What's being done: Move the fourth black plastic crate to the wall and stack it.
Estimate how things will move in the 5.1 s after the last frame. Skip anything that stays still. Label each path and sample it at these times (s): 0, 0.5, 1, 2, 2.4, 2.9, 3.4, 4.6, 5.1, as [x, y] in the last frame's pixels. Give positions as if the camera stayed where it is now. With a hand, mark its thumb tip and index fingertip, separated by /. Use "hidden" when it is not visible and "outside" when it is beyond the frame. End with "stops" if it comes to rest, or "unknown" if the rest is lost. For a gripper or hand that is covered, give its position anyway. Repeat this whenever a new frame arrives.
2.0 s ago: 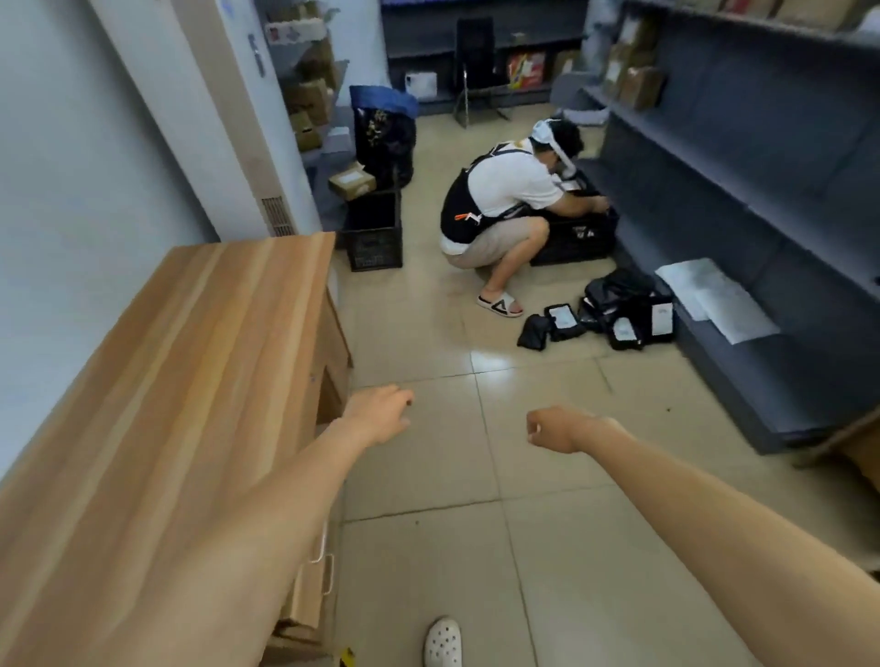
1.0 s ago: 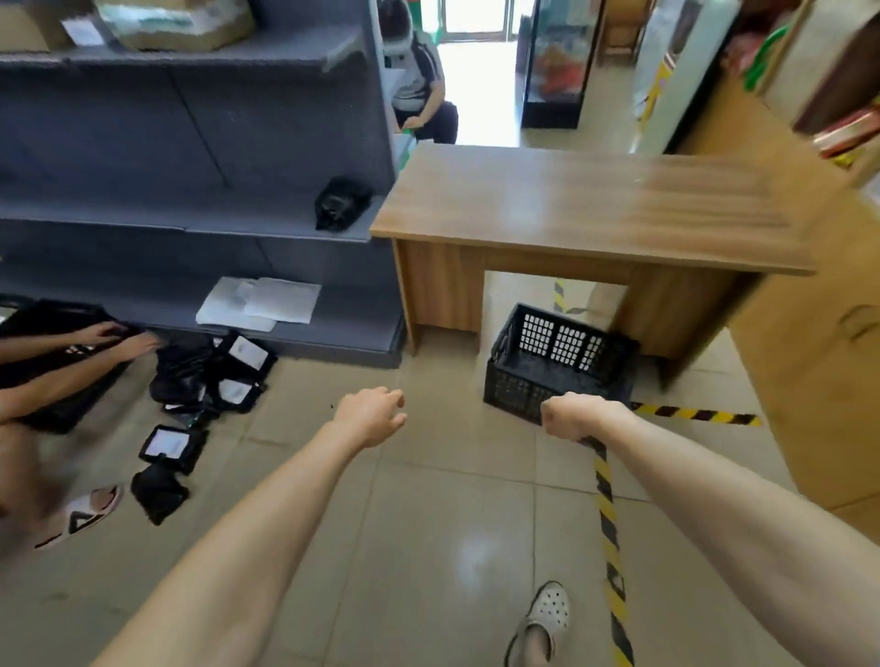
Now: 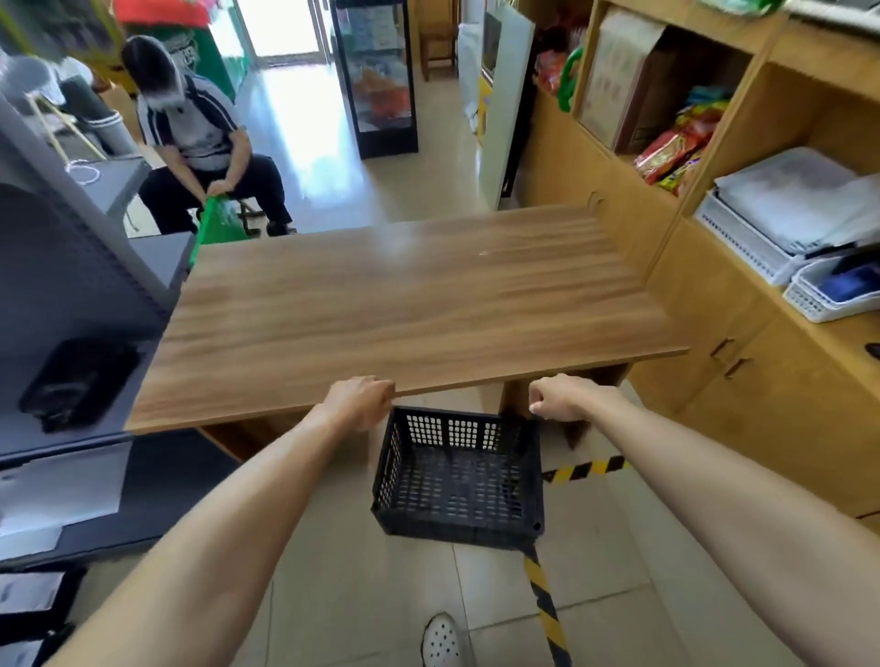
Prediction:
black plastic crate: [459, 476] [459, 476] [459, 476] [459, 476] [462, 469] [461, 471] [477, 508] outside outside
left hand: [390, 394]/[390, 392] [375, 362]/[377, 361] [411, 420]/[405, 427] [466, 499]/[462, 506] [477, 513]/[461, 521] [485, 510]/[471, 526] [481, 554]/[469, 571] outside unknown
right hand: [530, 405]/[534, 405] [497, 350]/[495, 355] [476, 380]/[486, 382] [503, 438]/[498, 439] [487, 436]/[478, 417] [483, 428]/[481, 415] [489, 450]/[489, 446] [382, 649]/[392, 613] outside

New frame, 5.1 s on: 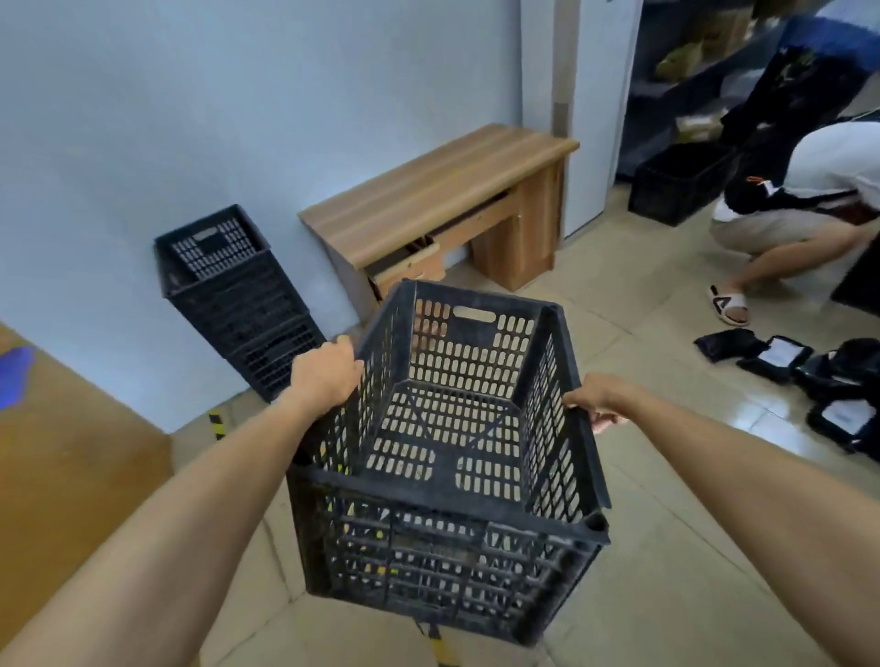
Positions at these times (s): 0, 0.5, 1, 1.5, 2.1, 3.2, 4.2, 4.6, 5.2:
black plastic crate: [451, 454] [310, 399] [238, 285] [216, 208] [164, 188] [176, 187] [167, 191] [169, 193] [175, 186]
left hand: [361, 355]/[341, 350] [199, 343]/[182, 349] [125, 247]/[104, 255] [113, 185]/[94, 196] [81, 177]/[70, 188] [98, 181]/[84, 186] [102, 188]/[86, 182] [169, 148]/[165, 156] [214, 131]/[207, 156]
right hand: [564, 403]/[574, 408] [398, 316]/[410, 318] [312, 229]/[323, 234] [276, 165]/[285, 175] [214, 146]/[226, 152] [205, 139]/[213, 142] [200, 143]/[210, 142] [204, 137]/[206, 135] [216, 153]/[192, 137]

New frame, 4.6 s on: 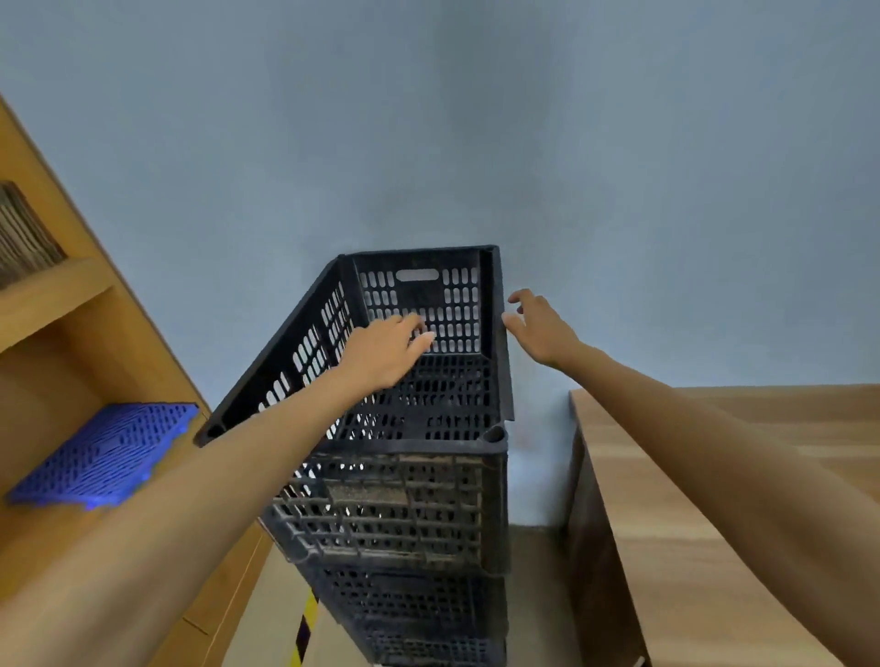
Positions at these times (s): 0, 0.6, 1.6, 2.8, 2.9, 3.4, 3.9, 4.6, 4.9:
black plastic crate: [385, 413] [405, 394] [424, 385] [433, 388] [426, 393] [396, 413] [366, 433] [331, 426] [311, 422]
stack of three black plastic crates: [419, 612] [419, 612] [581, 511] [586, 509] [578, 515] [516, 592] [448, 653] [361, 650] [304, 639]
left hand: [431, 330]/[419, 328] [532, 324]/[491, 348] [525, 334]/[485, 349] [475, 361]/[449, 370] [463, 368]/[437, 379] [389, 426]/[356, 418] [293, 431]/[277, 481] [225, 423]/[222, 479] [214, 402]/[194, 458]
right hand: [505, 314]/[511, 302] [509, 332]/[484, 287] [503, 311]/[483, 300] [503, 321]/[468, 310] [489, 331]/[467, 321] [424, 388]/[459, 370] [385, 414]/[437, 387] [339, 420]/[396, 402] [316, 417]/[371, 395]

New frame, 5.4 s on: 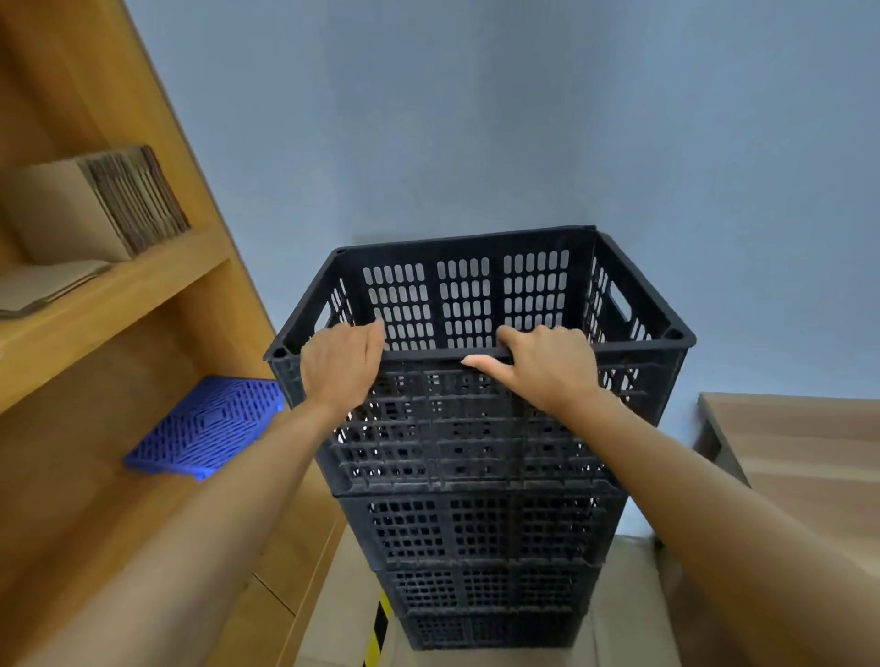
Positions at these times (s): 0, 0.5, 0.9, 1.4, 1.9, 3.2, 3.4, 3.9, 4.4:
black plastic crate: [478, 358] [453, 343] [416, 341] [422, 334] [436, 349] [424, 348] [431, 343] [433, 349] [411, 378]
stack of three black plastic crates: [484, 564] [441, 534] [373, 514] [369, 508] [381, 529] [390, 549] [408, 549] [411, 557] [370, 595]
left hand: [375, 317]/[357, 365] [365, 306]/[347, 347] [347, 299]/[331, 335] [374, 314]/[354, 329] [398, 336]/[368, 351] [371, 330]/[352, 337] [372, 327]/[353, 336] [368, 331]/[348, 342] [345, 375]/[330, 381]
right hand: [468, 359]/[511, 343] [442, 342]/[492, 342] [413, 335]/[465, 348] [422, 348]/[469, 318] [454, 360]/[500, 324] [457, 359]/[472, 334] [481, 363]/[475, 327] [478, 367]/[475, 337] [471, 407]/[471, 392]

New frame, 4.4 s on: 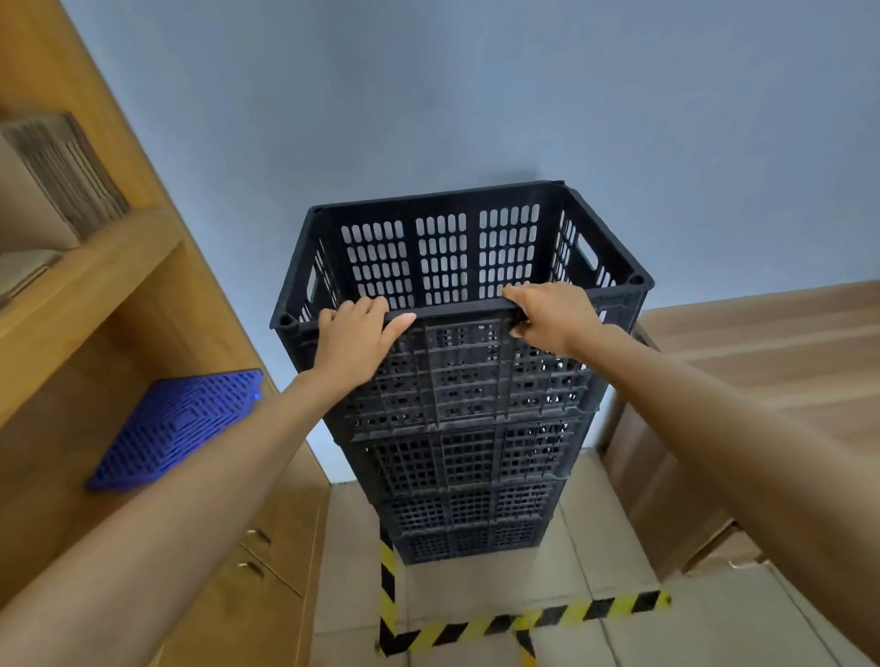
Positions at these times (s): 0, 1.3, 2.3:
black plastic crate: [461, 309] [446, 291] [459, 302]
stack of three black plastic crates: [467, 488] [455, 461] [461, 480]
left hand: [406, 314]/[380, 328] [396, 274]/[371, 291] [417, 280]/[395, 293]
right hand: [514, 325]/[513, 312] [494, 295]/[493, 276] [517, 297]/[518, 280]

